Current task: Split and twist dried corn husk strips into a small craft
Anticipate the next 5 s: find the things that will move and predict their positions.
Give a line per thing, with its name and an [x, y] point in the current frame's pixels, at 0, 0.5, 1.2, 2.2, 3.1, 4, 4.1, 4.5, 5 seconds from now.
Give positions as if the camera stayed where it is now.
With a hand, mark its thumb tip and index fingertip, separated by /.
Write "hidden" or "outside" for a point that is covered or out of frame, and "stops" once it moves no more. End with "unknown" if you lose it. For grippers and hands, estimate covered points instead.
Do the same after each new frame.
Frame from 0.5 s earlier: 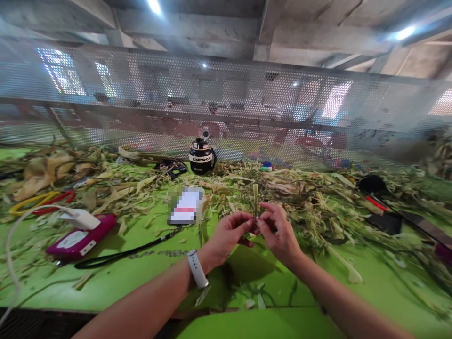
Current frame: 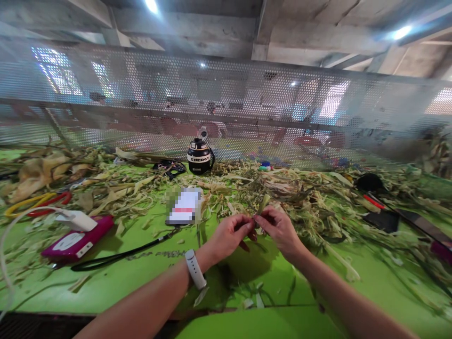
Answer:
small green corn husk strip craft: [259, 209] [260, 212] [261, 214] [250, 209] [249, 209] [248, 210] [246, 211] [249, 210] [250, 211]
left hand: [260, 224]/[256, 229] [261, 228]/[256, 235] [259, 229]/[254, 235] [252, 222]/[251, 224] [251, 221]/[250, 221] [249, 217]/[249, 221] [250, 218]/[249, 226] [254, 220]/[253, 223] [255, 221]/[253, 224]
right hand: [255, 217]/[259, 223] [257, 213]/[259, 224] [257, 212]/[261, 222] [255, 223]/[251, 221] [254, 223]/[252, 222] [258, 227]/[251, 225] [256, 230]/[249, 229] [251, 226]/[250, 229] [250, 225]/[256, 222]

